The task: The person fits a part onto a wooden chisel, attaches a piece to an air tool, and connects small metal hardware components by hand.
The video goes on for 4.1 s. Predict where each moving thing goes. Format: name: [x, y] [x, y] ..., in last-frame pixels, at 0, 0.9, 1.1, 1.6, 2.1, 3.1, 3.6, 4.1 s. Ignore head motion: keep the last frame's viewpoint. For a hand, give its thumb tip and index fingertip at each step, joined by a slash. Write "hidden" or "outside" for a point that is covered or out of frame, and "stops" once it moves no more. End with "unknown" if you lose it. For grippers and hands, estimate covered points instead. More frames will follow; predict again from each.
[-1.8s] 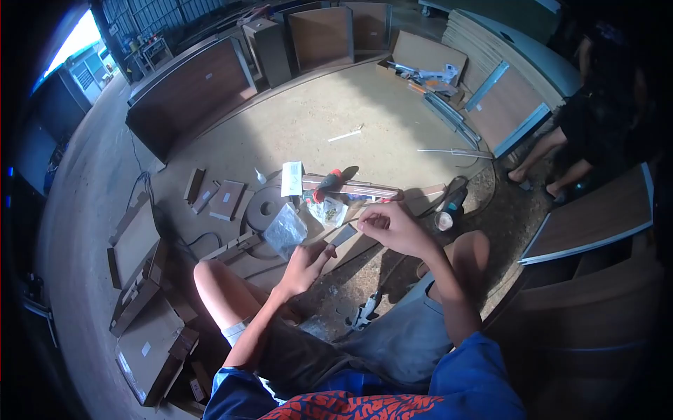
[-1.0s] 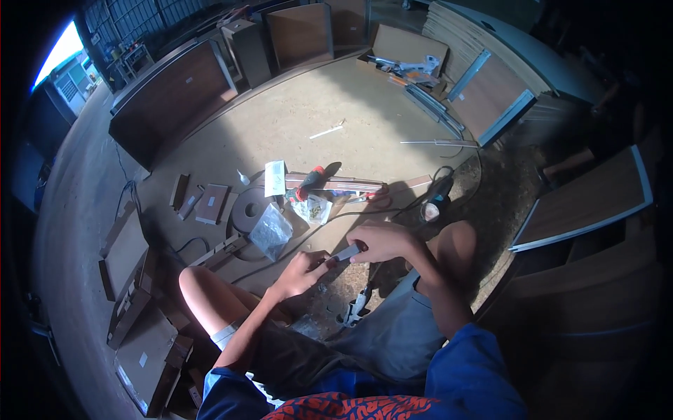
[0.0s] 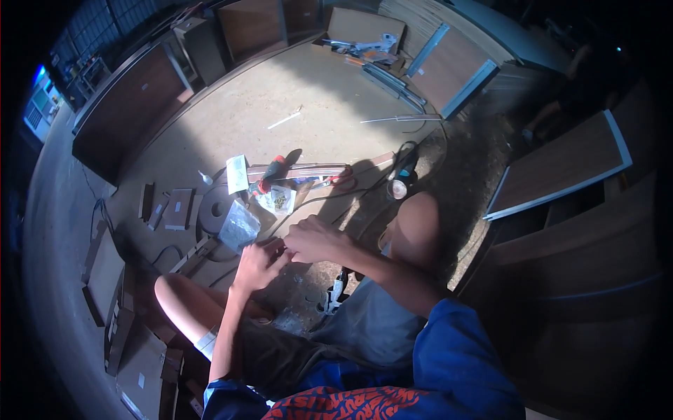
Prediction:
wooden-handled chisel: [282, 250] [272, 148] [276, 144] [242, 193] [236, 249] [237, 239] [250, 242] [254, 245]
left hand: [289, 254]/[283, 247] [242, 230]/[235, 209] [261, 237]/[260, 216] [205, 232]/[209, 201] [216, 224]/[225, 223] [248, 222]/[246, 230] [276, 234]/[267, 228] [276, 239]/[272, 240]
right hand: [293, 257]/[299, 246] [286, 171]/[296, 202] [291, 171]/[302, 206] [272, 217]/[285, 235] [252, 262]/[259, 273] [254, 222]/[246, 211] [259, 233]/[254, 225] [265, 240]/[265, 235]

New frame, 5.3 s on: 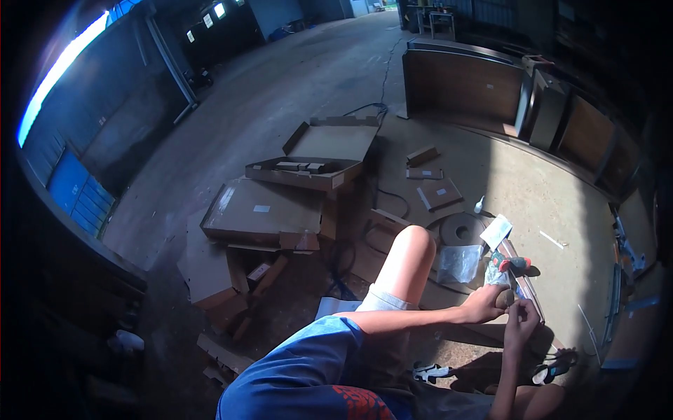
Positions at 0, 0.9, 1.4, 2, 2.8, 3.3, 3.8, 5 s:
wooden-handled chisel: [504, 300] [495, 296] [499, 299] [522, 310] [546, 313] [543, 315] [532, 295] [523, 320]
left hand: [502, 312]/[507, 285] [499, 307]/[499, 300] [490, 316]/[501, 299] [508, 323]/[525, 305] [509, 301]/[509, 297] [503, 308]/[506, 300] [497, 318]/[513, 290] [501, 324]/[505, 319]
right hand: [511, 306]/[513, 308] [504, 303]/[500, 302] [496, 307]/[508, 295] [520, 315]/[532, 303] [550, 315]/[578, 288] [546, 316]/[573, 288] [525, 313]/[546, 286] [543, 316]/[562, 295]

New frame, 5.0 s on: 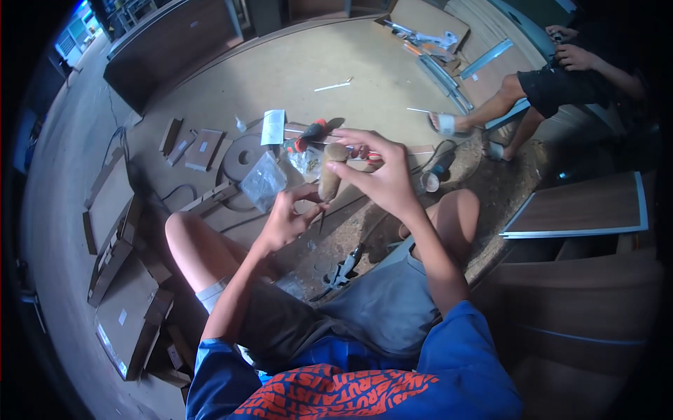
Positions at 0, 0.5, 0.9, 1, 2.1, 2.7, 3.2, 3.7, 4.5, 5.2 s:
wooden-handled chisel: [328, 187] [291, 180] [259, 165] [262, 162] [270, 155] [264, 165] [303, 177] [344, 182] [359, 187] [317, 177]
left hand: [319, 206]/[319, 198] [305, 201]/[309, 185] [275, 183]/[275, 156] [275, 179]/[275, 155] [278, 177]/[291, 173] [266, 176]/[274, 181] [305, 202]/[293, 198] [313, 230]/[308, 187] [311, 212]/[302, 177] [296, 177]/[315, 197]
right hand: [335, 169]/[335, 133] [334, 196]/[333, 182] [292, 195]/[287, 214] [292, 194]/[290, 215] [292, 192]/[292, 213] [317, 156]/[302, 167] [342, 147]/[316, 150] [347, 135]/[346, 157] [357, 138]/[360, 161] [344, 158]/[331, 157]

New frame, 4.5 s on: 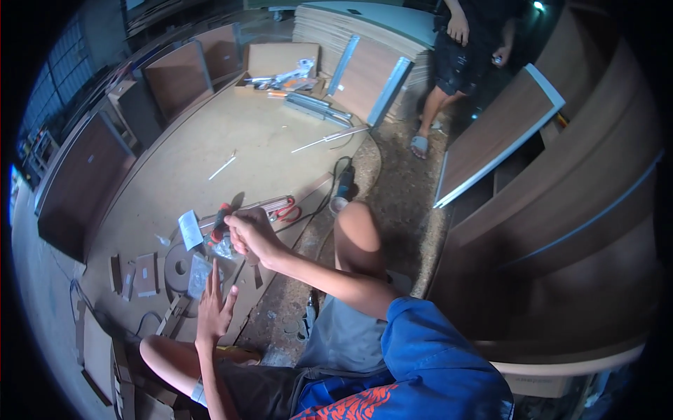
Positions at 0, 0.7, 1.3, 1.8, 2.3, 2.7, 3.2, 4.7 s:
wooden-handled chisel: [250, 255] [204, 273] [163, 299] [183, 296] [199, 300] [184, 282] [183, 282] hidden
left hand: [235, 291]/[216, 265] [206, 270]/[230, 278] [160, 289]/[191, 283] [171, 291]/[205, 286] [177, 297]/[215, 295] [195, 291]/[204, 275] [199, 284]/[200, 278] [157, 293]/[160, 282]
right hand: [228, 218]/[239, 235] [230, 238]/[222, 241] [223, 316]/[223, 306] [232, 318]/[231, 312] [223, 318]/[238, 317] [218, 312]/[228, 312] [219, 308]/[224, 303] [237, 297]/[246, 299]

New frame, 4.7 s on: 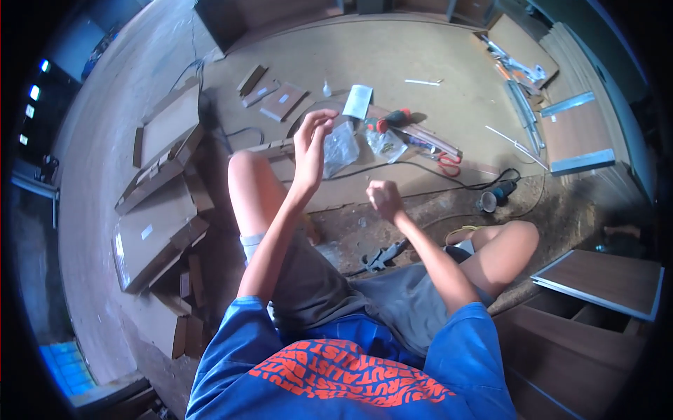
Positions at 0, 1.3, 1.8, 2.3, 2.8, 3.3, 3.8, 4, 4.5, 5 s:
wooden-handled chisel: hidden [451, 142] [408, 150] [414, 182] stops
air blow gun with hose: [383, 257] [383, 257] [383, 257] [383, 257] [383, 257] [382, 262] [377, 266] [385, 264] [378, 268] [347, 225]
left hand: [323, 122]/[334, 117] [298, 206]/[294, 194] [299, 193]/[294, 180] [298, 197]/[293, 182] [293, 205]/[288, 192] [297, 200]/[294, 177] [296, 190]/[302, 157] [301, 190]/[307, 165] [296, 170]/[298, 158] [317, 168]/[317, 147]
right hand: [369, 189]/[372, 197] [435, 112]/[442, 112] [395, 123]/[399, 119] [411, 175]/[411, 172] [387, 254]/[382, 248] [376, 257]/[378, 256] [370, 263]/[371, 260] [373, 265]/[374, 264] [368, 268]/[370, 267] [359, 222]/[353, 217]

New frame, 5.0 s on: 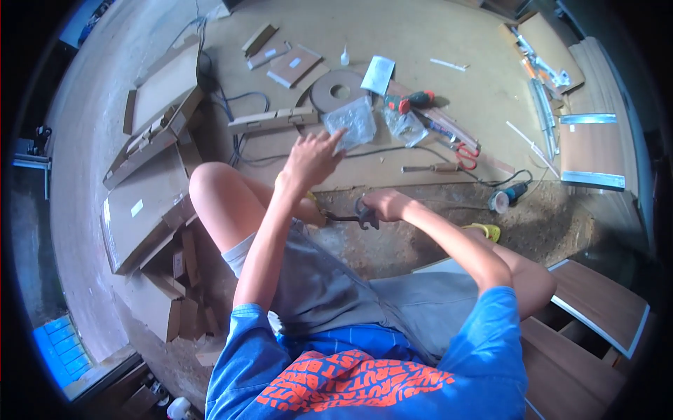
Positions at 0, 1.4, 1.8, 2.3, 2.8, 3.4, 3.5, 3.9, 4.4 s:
air blow gun with hose: [364, 214] [444, 231] [434, 222] [430, 220] [428, 219] [420, 213] [420, 213] [422, 209] [426, 212]
left hand: [342, 153]/[344, 128] [349, 127]/[357, 146] [355, 130]/[362, 145] [358, 137]/[363, 149] [370, 143]/[375, 150] [371, 144]/[375, 150] [370, 143]/[375, 149] [361, 138]/[375, 144] [379, 133]/[379, 146]
right hand: [376, 212]/[371, 205] [408, 213]/[411, 178] [401, 203]/[413, 202] [401, 203]/[410, 209] [411, 208]/[420, 213] [415, 208]/[420, 212] [414, 208]/[419, 211] [413, 205]/[422, 206] [413, 204]/[424, 206]

